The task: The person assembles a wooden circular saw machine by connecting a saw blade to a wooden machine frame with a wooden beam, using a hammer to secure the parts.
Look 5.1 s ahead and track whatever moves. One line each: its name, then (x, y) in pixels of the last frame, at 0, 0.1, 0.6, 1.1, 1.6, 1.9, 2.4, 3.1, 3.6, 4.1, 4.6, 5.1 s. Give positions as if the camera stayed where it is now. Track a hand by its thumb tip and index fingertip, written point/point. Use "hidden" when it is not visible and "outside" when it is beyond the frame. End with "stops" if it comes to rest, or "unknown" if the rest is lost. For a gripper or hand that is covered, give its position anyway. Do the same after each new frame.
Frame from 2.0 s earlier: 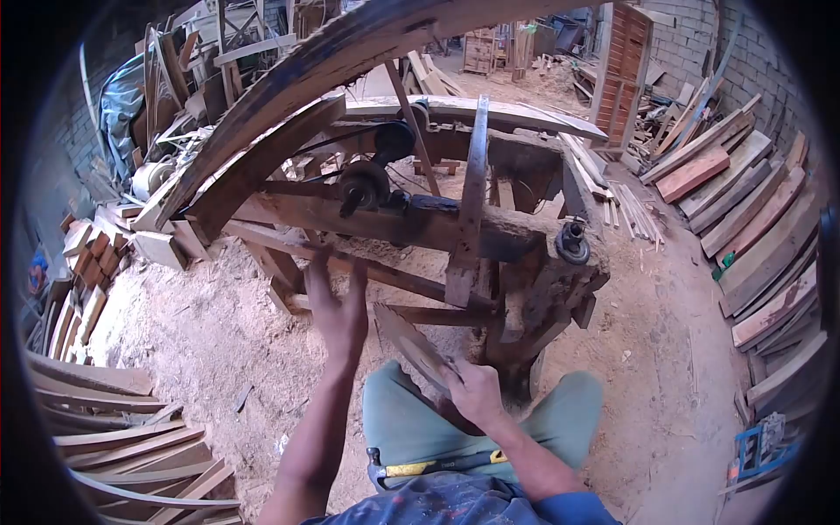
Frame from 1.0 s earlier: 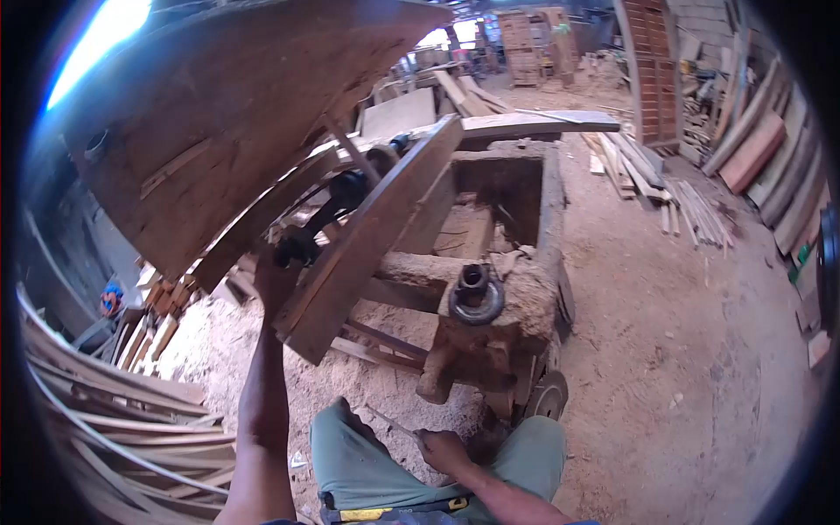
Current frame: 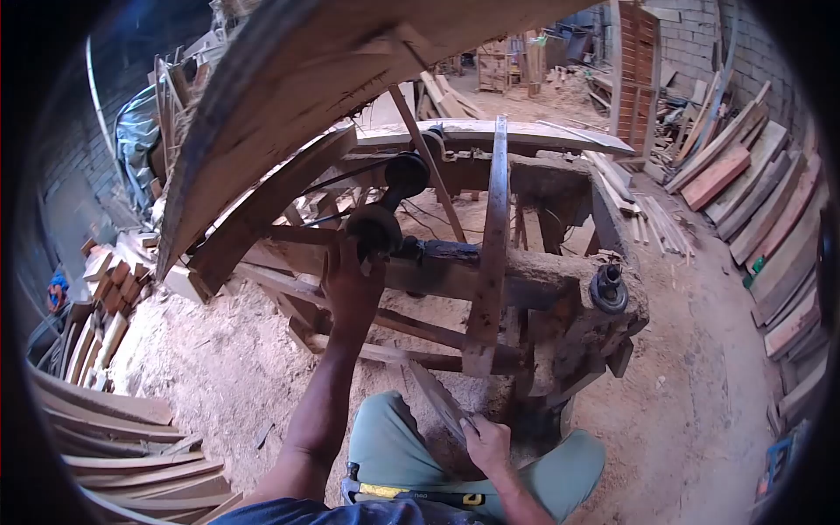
circular saw blade: (440, 400) (434, 397) (410, 409) (402, 406) (394, 393) (388, 384) (344, 325) (352, 274) (354, 258) (364, 250) (373, 240) (370, 241)
left hand: (372, 254)/(360, 236) (371, 256)/(358, 239) (374, 256)/(358, 239) (371, 260)/(360, 241) (374, 262)/(355, 241) (314, 293)/(291, 275) (288, 322)/(305, 313) (281, 256)/(292, 251) (286, 227)/(296, 222) (293, 213)/(302, 208) (305, 202)/(305, 186) (303, 202)/(298, 185)
right hand: (464, 422)/(467, 425) (458, 423)/(463, 427) (433, 426)/(437, 429) (426, 420)/(432, 422) (421, 408)/(426, 409) (426, 395)/(432, 390) (408, 342)/(411, 318) (437, 303)/(445, 290) (433, 295)/(440, 280) (436, 284)/(445, 272) (436, 278)/(439, 278) (435, 277)/(438, 281)

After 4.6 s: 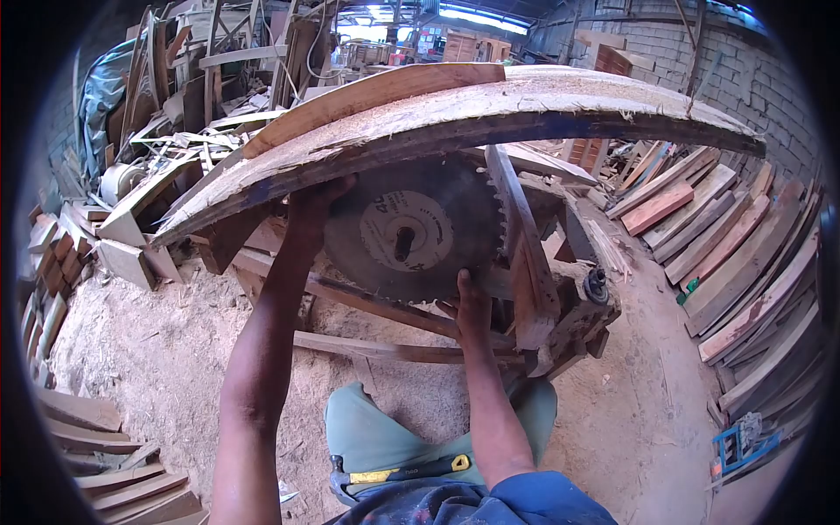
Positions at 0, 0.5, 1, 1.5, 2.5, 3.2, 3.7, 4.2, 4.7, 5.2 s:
circular saw blade: (408, 231) (408, 231) (408, 234) (409, 239) (410, 238) (409, 235) (413, 229) (410, 232) (404, 248) (374, 399)
left hand: (351, 183)/(344, 166) (351, 182)/(341, 164) (342, 183)/(335, 169) (349, 196)/(339, 178) (392, 234)/(322, 184) (394, 232)/(319, 186) (389, 231)/(320, 179) (373, 210)/(317, 172) (318, 190)/(316, 182) (316, 294)/(306, 281)
right hand: (462, 272)/(452, 273) (463, 270)/(453, 276) (463, 271)/(455, 288) (450, 278)/(440, 292) (410, 269)/(427, 230) (411, 271)/(425, 228) (456, 264)/(503, 242) (459, 283)/(503, 265) (474, 287)/(494, 268) (420, 386)/(418, 398)

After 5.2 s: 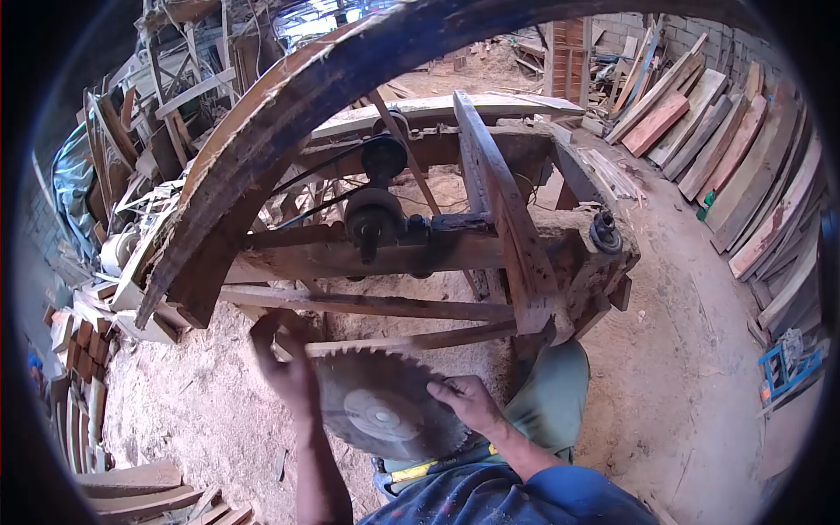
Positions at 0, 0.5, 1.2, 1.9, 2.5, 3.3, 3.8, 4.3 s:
circular saw blade: (386, 408) (401, 412) (399, 410) (351, 305) (365, 254) (372, 235) stops
left hand: (291, 325)/(280, 313) (383, 239)/(365, 225) (391, 245)/(353, 223) (320, 329)/(285, 312) (322, 264)/(268, 237) (313, 237)/(266, 206) (313, 233)/(270, 205) (312, 232)/(275, 211)
right hand: (429, 386)/(432, 396) (427, 391)/(428, 390) (436, 387)/(438, 393) (439, 302)/(448, 271) (467, 259)/(474, 239) (466, 243)/(464, 226) (465, 238)/(463, 226) (466, 236)/(462, 225)

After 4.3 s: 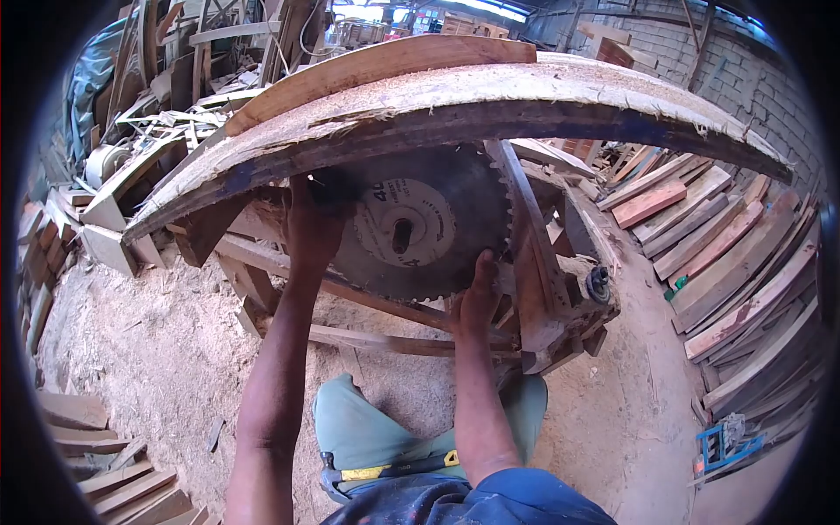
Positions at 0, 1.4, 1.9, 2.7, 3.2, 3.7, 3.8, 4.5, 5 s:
left hand: (344, 204)/(316, 170) (414, 246)/(402, 222) (413, 236)/(403, 215) (413, 237)/(400, 216) (405, 240)/(407, 218) (410, 235)/(403, 216) (413, 233)/(403, 216) (400, 239)/(401, 222) (407, 234)/(371, 204)

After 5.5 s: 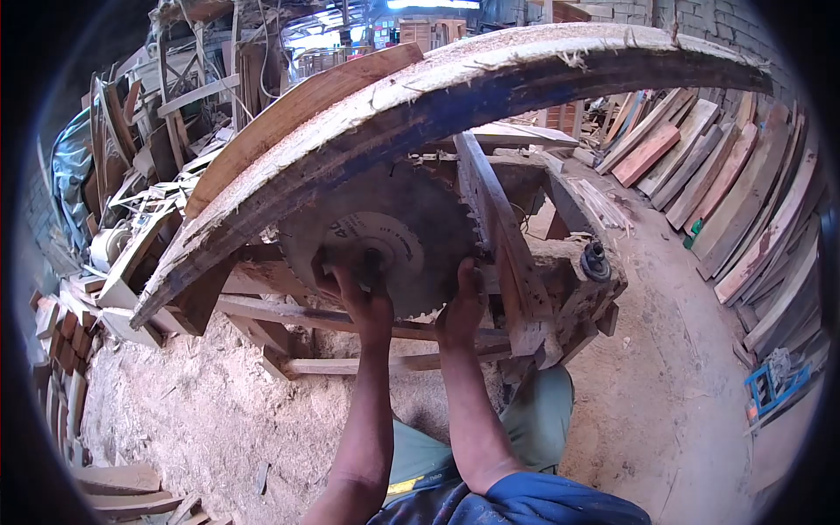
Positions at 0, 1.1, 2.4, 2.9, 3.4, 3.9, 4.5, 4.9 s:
circular saw blade: (377, 243) (384, 240) (394, 235) (387, 235) (380, 242) (375, 238) (364, 247) (367, 244)
left hand: (377, 268)/(354, 246) (382, 261)/(373, 250) (381, 263)/(373, 247) (384, 261)/(371, 249) (381, 264)/(368, 247) (385, 263)/(367, 247) (366, 269)/(353, 254) (358, 255)/(346, 247)
right hand: (470, 261)/(461, 252) (465, 263)/(461, 254) (469, 254)/(465, 257) (446, 277)/(475, 256) (416, 286)/(431, 266) (385, 252)/(397, 256) stops

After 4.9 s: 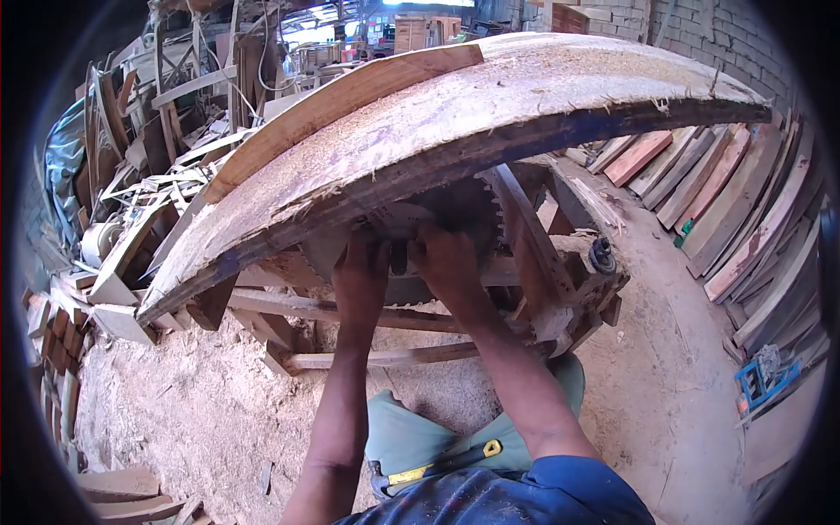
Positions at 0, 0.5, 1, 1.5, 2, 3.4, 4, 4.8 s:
metal flange washer with nut: (601, 256) (601, 256) (601, 256) (601, 256) (601, 256) hidden hidden (423, 434)
left hand: (384, 245)/(372, 237) (387, 244)/(378, 239) (386, 248)/(377, 243) (382, 248)/(379, 239) (388, 245)/(385, 236) (414, 295)/(397, 274) (412, 253)/(412, 239) (417, 254)/(411, 235)
right hand: (409, 245)/(420, 242) (410, 242)/(414, 231) (412, 242)/(407, 223) (409, 243)/(402, 223) (445, 295)/(453, 287) (533, 376)/(524, 379) (411, 431)/(417, 435) (418, 424)/(406, 427)

